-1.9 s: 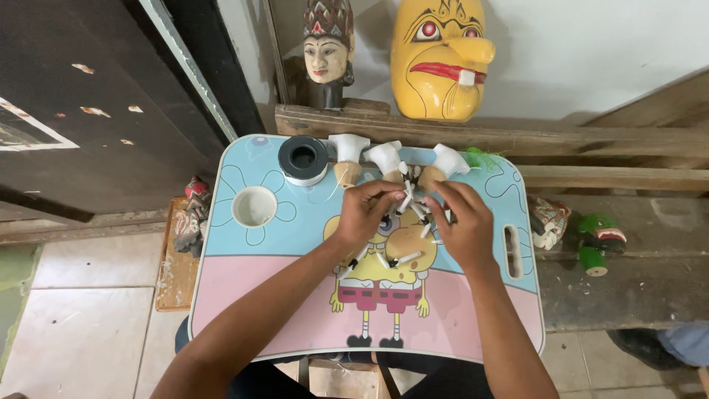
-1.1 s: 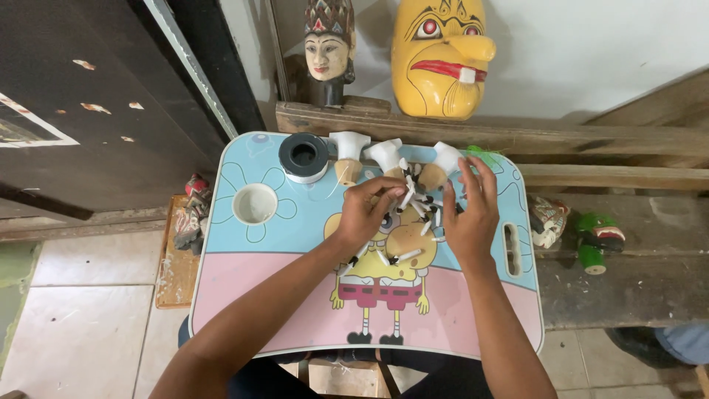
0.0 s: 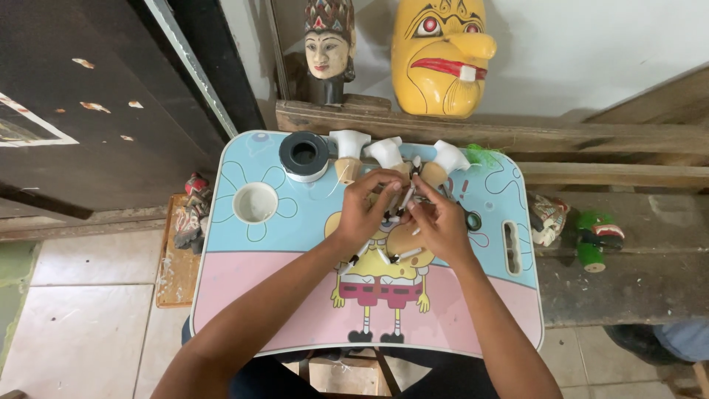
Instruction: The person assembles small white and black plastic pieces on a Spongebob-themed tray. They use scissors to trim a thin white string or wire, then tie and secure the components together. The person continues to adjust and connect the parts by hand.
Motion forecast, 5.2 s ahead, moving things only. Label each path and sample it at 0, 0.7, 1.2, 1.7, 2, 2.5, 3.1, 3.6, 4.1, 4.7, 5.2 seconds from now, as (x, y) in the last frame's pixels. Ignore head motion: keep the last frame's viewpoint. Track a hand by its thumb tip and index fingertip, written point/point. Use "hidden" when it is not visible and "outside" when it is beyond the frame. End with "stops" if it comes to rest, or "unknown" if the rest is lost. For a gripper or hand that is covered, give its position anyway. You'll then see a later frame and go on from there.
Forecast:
white and black jointed puppet arm: (407, 198) (414, 206) (414, 200) (417, 202) (421, 198) (430, 193) (442, 210) (433, 200) (427, 198) (416, 199) hidden
left hand: (399, 182)/(405, 181) (410, 197)/(414, 195) (393, 183)/(400, 182) (397, 184)/(398, 187) (396, 184)/(397, 187) (397, 181)/(400, 182) (392, 179)/(398, 181) (393, 183)/(397, 184) (393, 182)/(398, 185) (391, 181)/(395, 182) (406, 192)/(409, 186)
right hand: (411, 207)/(414, 178) (431, 210)/(434, 198) (427, 217)/(434, 210) (429, 207)/(424, 202) (438, 200)/(430, 193) (443, 200)/(442, 188) (441, 188)/(447, 188) (437, 196)/(426, 184) (431, 193)/(424, 177) (422, 193)/(421, 187) (411, 199)/(409, 186)

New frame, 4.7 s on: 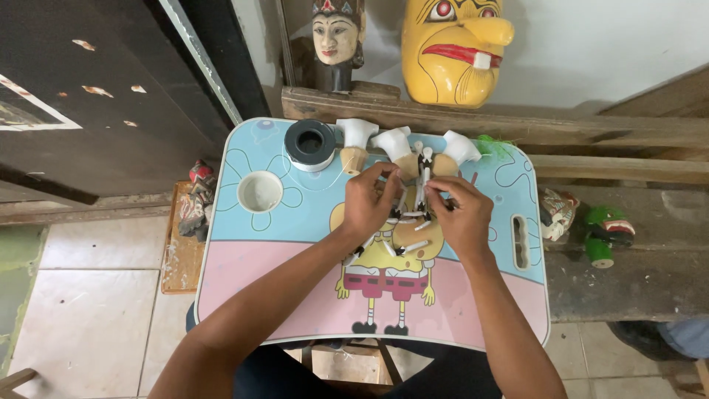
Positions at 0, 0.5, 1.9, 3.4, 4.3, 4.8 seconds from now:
white and black jointed puppet arm: (422, 193) hidden hidden (399, 178) stops
black spool of white thread: (310, 144) (310, 144) (310, 144) (322, 151) stops
left hand: (397, 174)/(401, 175) (413, 185)/(416, 180) (399, 182)/(398, 181) (386, 182)/(384, 180) (385, 170)/(381, 170) (384, 167)/(382, 171)
right hand: (429, 187)/(428, 181) (417, 193)/(415, 179) (377, 166)/(372, 162) (427, 174)/(426, 175) (463, 171)/(465, 175) (466, 173)/(462, 172)

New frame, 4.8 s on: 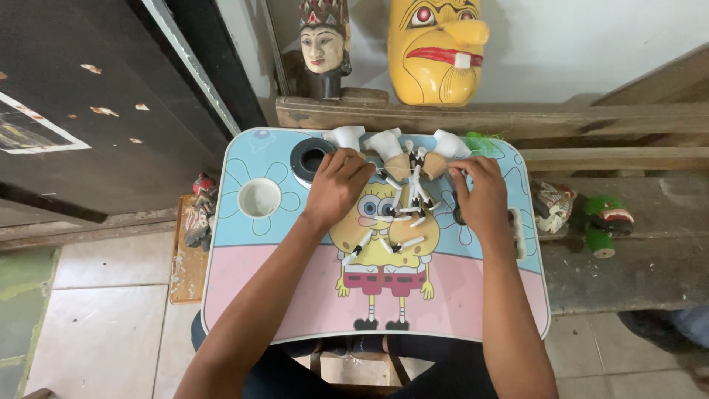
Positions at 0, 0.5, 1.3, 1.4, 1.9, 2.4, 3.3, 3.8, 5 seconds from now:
black-handled scissors: (458, 207) (461, 200) (424, 200) (411, 205) (384, 206) stops
right hand: (455, 168)/(451, 166) (463, 215)/(467, 196) (427, 220)/(430, 177) (412, 220)/(410, 178) (385, 219)/(384, 187) (386, 213)/(387, 181) (382, 219)/(385, 181) stops

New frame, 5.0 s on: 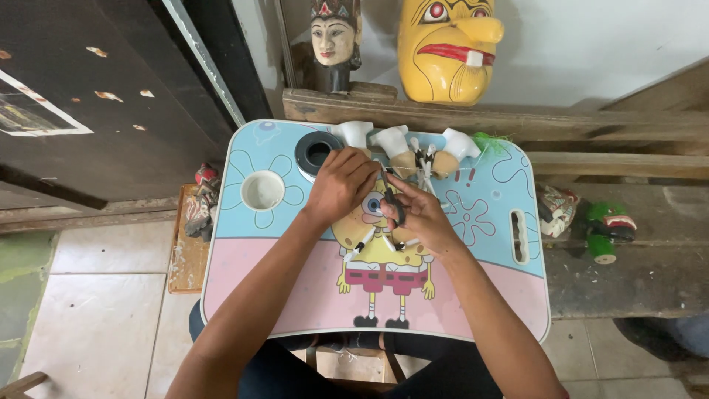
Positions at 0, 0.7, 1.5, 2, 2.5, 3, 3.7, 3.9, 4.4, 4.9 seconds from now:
black-handled scissors: (391, 199) (391, 202) (392, 200) (459, 181) (468, 204) (452, 208) (464, 203) stops
left hand: (381, 169)/(378, 168) (377, 165)/(375, 164) (376, 163)/(374, 163) (373, 164)/(376, 160) (373, 165)/(375, 156) (373, 167)/(378, 167) (388, 187)/(392, 188) (390, 190)/(391, 187) (395, 188)/(397, 187) (392, 181)/(393, 179)
right hand: (385, 213)/(386, 177) (382, 216)/(385, 177) (385, 216)/(387, 176) (454, 189)/(456, 170) (481, 223)/(477, 222) (464, 218)/(457, 202) (401, 200)/(397, 192) (402, 193)/(397, 187) (404, 187)/(401, 184) (411, 222)/(414, 210)

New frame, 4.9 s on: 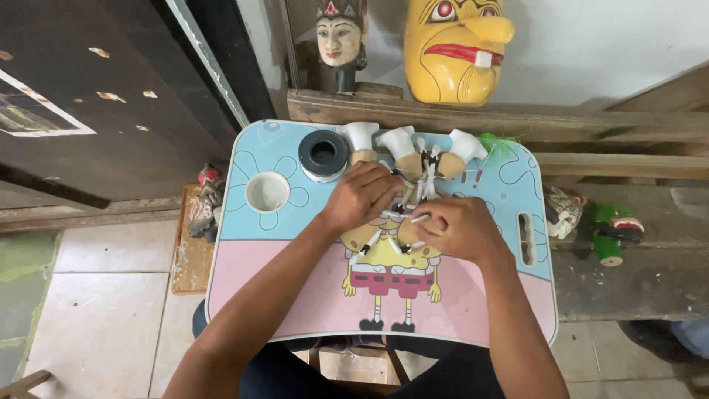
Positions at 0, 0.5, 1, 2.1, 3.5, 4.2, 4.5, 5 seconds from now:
white and black jointed puppet arm: (405, 247) (415, 238) (414, 201) (429, 204) (407, 200) stops
left hand: (399, 186)/(400, 184) (397, 182)/(397, 180) (396, 183)/(400, 180) (399, 191)/(406, 186) (396, 186)/(399, 183) (399, 188)/(398, 189) (406, 191)/(389, 199) (405, 191)/(384, 203)
right hand: (418, 227)/(421, 215) (420, 240)/(415, 231) (412, 198)/(423, 181) (407, 192)/(408, 188) (405, 201)/(407, 182) stops

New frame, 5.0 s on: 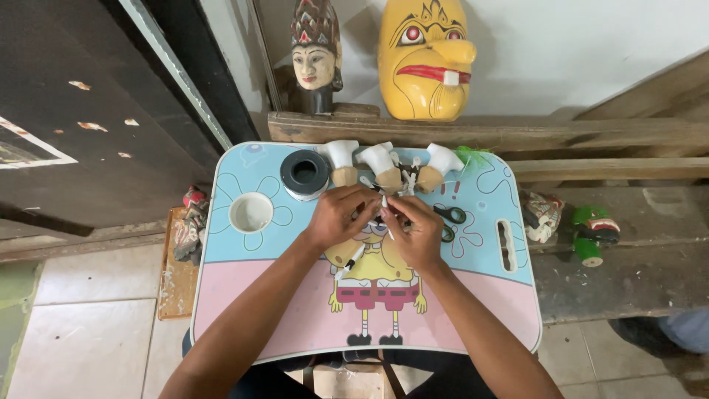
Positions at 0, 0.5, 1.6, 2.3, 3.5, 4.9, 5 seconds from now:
white and black jointed puppet arm: (387, 215) (382, 211) (377, 224) stops
left hand: (382, 202)/(364, 214) (373, 198)/(380, 192) (376, 204)/(385, 204) (381, 203)/(384, 195) (381, 203)/(377, 190) (385, 212)/(385, 199) (385, 212)/(385, 200)
right hand: (381, 209)/(385, 198) (380, 211)/(385, 198) (404, 203)/(402, 197) (399, 202)/(401, 194) (397, 204)/(405, 185) (402, 203)/(404, 197) (403, 202)/(404, 196)

